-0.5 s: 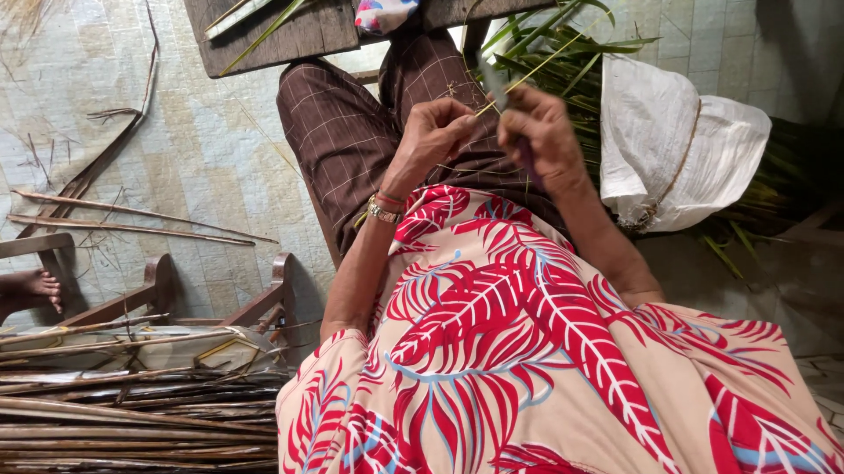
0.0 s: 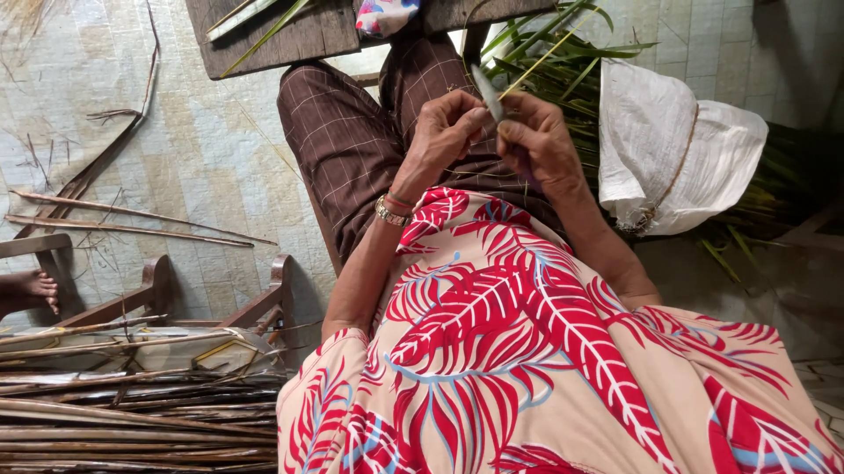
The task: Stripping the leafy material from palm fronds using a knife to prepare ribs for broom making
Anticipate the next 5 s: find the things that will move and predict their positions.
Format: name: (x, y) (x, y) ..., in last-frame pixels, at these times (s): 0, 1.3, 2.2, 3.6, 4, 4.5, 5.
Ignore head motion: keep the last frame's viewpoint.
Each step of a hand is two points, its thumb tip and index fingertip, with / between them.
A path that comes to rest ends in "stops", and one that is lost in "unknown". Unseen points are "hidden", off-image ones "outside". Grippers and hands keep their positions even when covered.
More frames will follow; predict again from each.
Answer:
knife with purple handle: (505, 124) (530, 114) (553, 87) (511, 122) (560, 89) (514, 121) (526, 116)
thin green palm leaf rib: (530, 72) (486, 122) (448, 136) (475, 130) (473, 135) (483, 126) (487, 131)
left hand: (482, 113)/(482, 118) (484, 128)/(487, 128) (438, 148)/(436, 150) (492, 122)/(492, 122) (486, 134)/(485, 132) (499, 117)/(499, 119) (499, 126)/(499, 130)
right hand: (503, 122)/(497, 101) (526, 108)/(518, 91) (556, 74)/(539, 55) (510, 120)/(501, 101) (553, 73)/(545, 60) (510, 122)/(503, 100) (525, 112)/(507, 100)

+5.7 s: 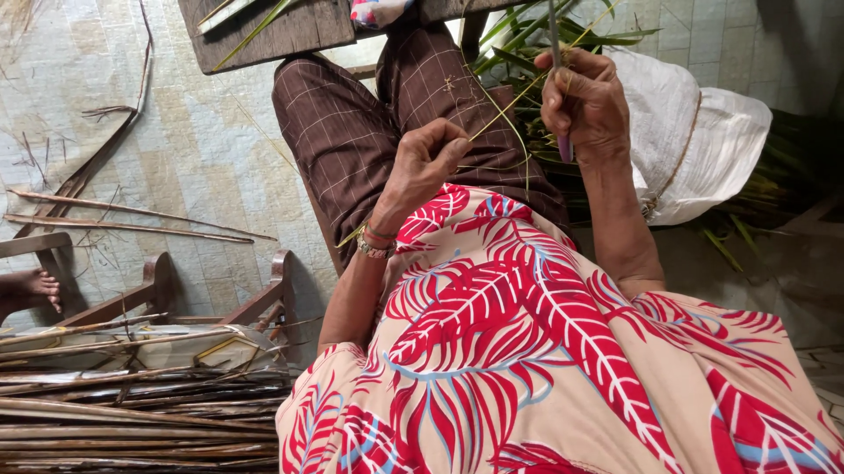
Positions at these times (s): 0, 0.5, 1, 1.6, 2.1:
knife with purple handle: (558, 76) (600, 54) (518, 108) (530, 102) (552, 87)
thin green palm leaf rib: (472, 138) (456, 136) (460, 129) (450, 137) (448, 141)
left hand: (468, 148)/(467, 149) (439, 155)/(438, 155) (490, 110)/(488, 112) (476, 127)/(479, 125) (464, 131)/(468, 128)
right hand: (561, 72)/(545, 59) (603, 31)/(589, 15) (512, 103)/(506, 95) (529, 94)/(517, 86) (549, 79)/(534, 71)

